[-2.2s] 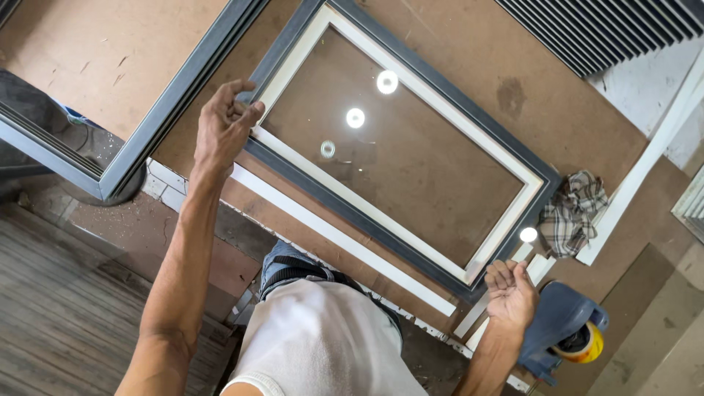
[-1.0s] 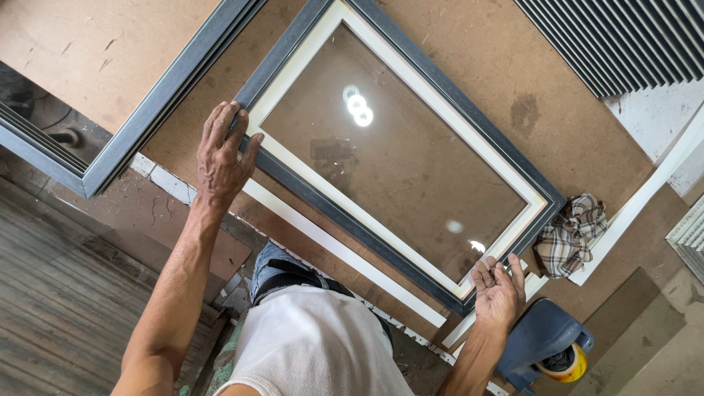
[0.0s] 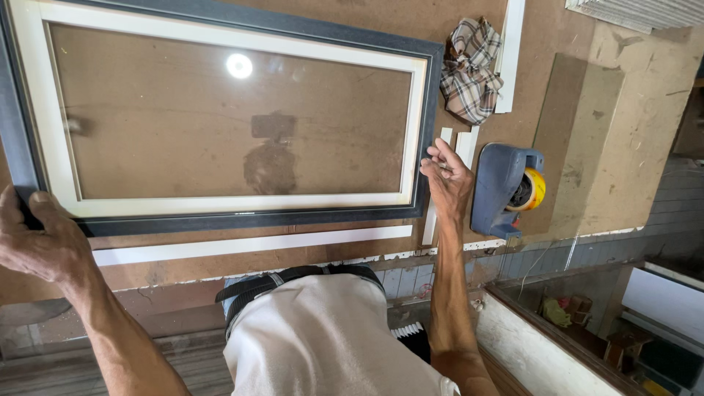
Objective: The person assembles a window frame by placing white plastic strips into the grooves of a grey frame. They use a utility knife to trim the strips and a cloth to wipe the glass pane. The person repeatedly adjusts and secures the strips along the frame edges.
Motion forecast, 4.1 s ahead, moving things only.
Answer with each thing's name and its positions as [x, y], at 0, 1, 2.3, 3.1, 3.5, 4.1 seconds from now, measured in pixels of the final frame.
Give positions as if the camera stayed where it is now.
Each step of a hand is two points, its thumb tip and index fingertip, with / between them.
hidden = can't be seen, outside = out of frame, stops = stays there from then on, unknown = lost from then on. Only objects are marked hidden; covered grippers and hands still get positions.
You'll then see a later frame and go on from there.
grey frame with glass pane: [236, 116] [235, 102] [239, 129] [244, 129] [217, 112] [228, 130]
plaid cloth: [471, 72] [471, 72] [364, 110] [120, 206] [373, 169] hidden
left hand: [29, 209]/[23, 200] [42, 193]/[47, 181] [65, 172]/[44, 165] outside/[28, 146] [14, 170]/[21, 164] outside/[1, 163]
right hand: [423, 164]/[438, 142] [409, 123]/[422, 93] [340, 96]/[366, 46] [114, 240]/[99, 191] [360, 162]/[387, 126] unknown

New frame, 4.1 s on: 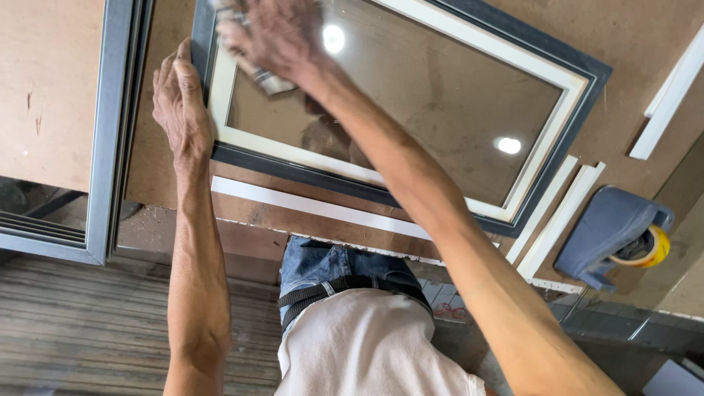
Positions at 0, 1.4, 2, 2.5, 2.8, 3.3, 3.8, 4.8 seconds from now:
grey frame with glass pane: [391, 93] [387, 73] [365, 69] [367, 79] [369, 86] [380, 92] [372, 89] [372, 89]
plaid cloth: hidden [321, 135] [540, 101] hidden hidden hidden hidden hidden
long white plastic strip: [336, 212] [336, 212] [336, 212] [336, 212] [336, 212] [336, 212] [336, 212] [349, 229]
left hand: [178, 70]/[183, 42] [164, 46]/[177, 17] [190, 44]/[184, 24] unknown

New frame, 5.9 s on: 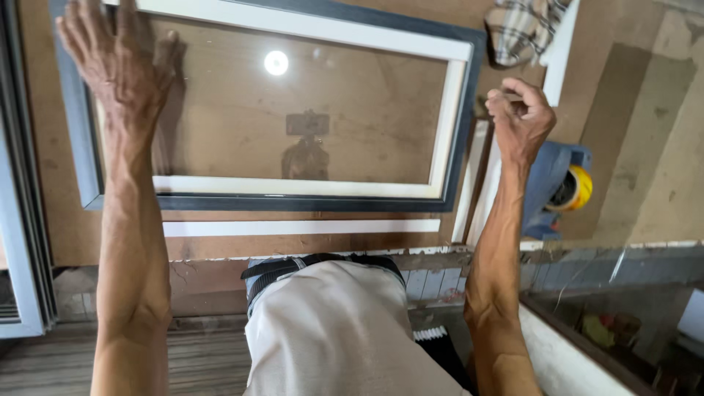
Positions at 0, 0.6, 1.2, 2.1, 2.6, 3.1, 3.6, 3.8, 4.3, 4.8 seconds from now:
long white plastic strip: [292, 24] hidden hidden [274, 20] stops
long white plastic strip: [286, 228] [304, 209] [290, 217] [284, 162] [271, 167] stops
short white plastic strip: [470, 181] [470, 181] [470, 181] [470, 181] [470, 181] [470, 181] [470, 181] [494, 177] [501, 192] [474, 158]
left hand: [176, 39]/outside [305, 227]/[300, 210] [287, 233]/[286, 228] [151, 192]/[118, 192] [148, 208]/[124, 198] unknown
right hand: [496, 97]/[508, 86] [445, 228]/[455, 211] [459, 229]/[462, 222] [441, 189]/[448, 181] [453, 197]/[459, 191] [474, 216]/[487, 210] [469, 216]/[483, 207] [469, 214]/[479, 209] [477, 221]/[481, 216] [455, 212]/[454, 204]

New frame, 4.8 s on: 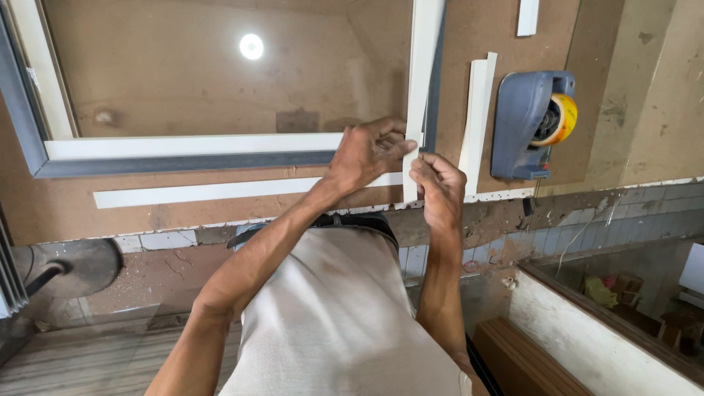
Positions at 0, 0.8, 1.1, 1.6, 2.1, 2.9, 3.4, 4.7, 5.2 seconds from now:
short white plastic strip: [418, 93] [412, 77] [405, 82] stops
short white plastic strip: [476, 126] [476, 126] [482, 114] [469, 117] [209, 98] outside [141, 117] outside hidden
left hand: [409, 146]/[404, 124] [415, 112]/[419, 74] [422, 118]/[425, 80] [414, 161]/[407, 128] [250, 135]/[211, 93] outside [173, 146]/[173, 143] outside unknown
right hand: [415, 161]/[414, 154] [460, 152]/[480, 145] [462, 160]/[483, 157] [452, 157]/[459, 153] [299, 169]/[304, 161] [276, 198]/[279, 187] [205, 178]/[212, 162] [379, 165]/[378, 156] [543, 174]/[549, 165]

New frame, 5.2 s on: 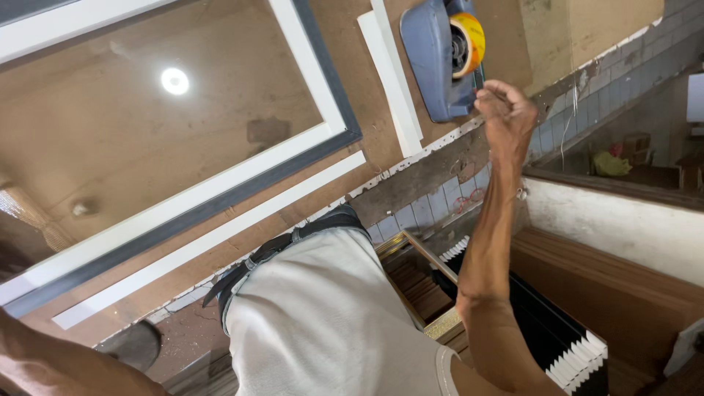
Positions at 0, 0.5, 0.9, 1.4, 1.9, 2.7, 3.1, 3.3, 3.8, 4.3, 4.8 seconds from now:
piece of clear tape: hidden hidden [478, 101] [471, 122] [402, 99] [370, 92] [371, 4] outside outside outside outside
right hand: [478, 96]/[481, 84] [475, 93]/[474, 87] [487, 119]/[490, 110] [468, 123]/[471, 118] [447, 121]/[418, 105] [370, 111]/[368, 90] [380, 18]/outside outside outside outside outside

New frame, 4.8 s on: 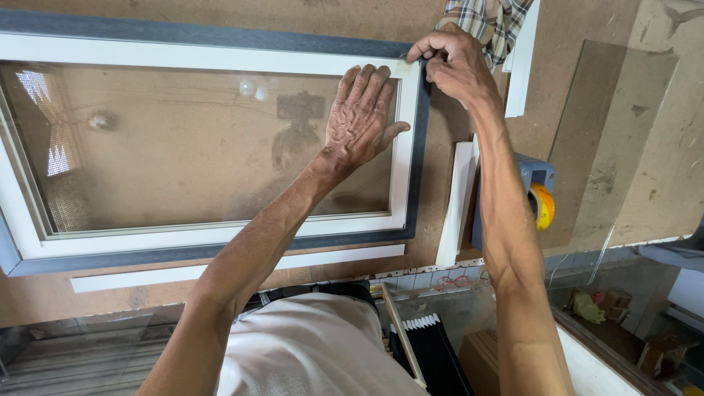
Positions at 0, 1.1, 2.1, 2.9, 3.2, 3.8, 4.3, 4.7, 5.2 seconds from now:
piece of clear tape: hidden hidden hidden [526, 263] [518, 271] [448, 309] [421, 300] [420, 263] [403, 241]
left hand: [408, 127]/[389, 81] [405, 132]/[402, 62] [437, 178]/[448, 137] [395, 326]/[398, 305] [404, 334]/[409, 309] [446, 338]/[454, 318] [419, 306]/[415, 301] [403, 268]/[413, 257] [375, 242]/[392, 231]
right hand: [432, 67]/[415, 59] [552, 228]/[572, 212] [531, 254]/[524, 243] [524, 276]/[526, 270] [511, 272]/[522, 265] [471, 336]/[456, 316] [450, 316]/[445, 275] [426, 277]/[428, 264] [411, 274]/[405, 258]

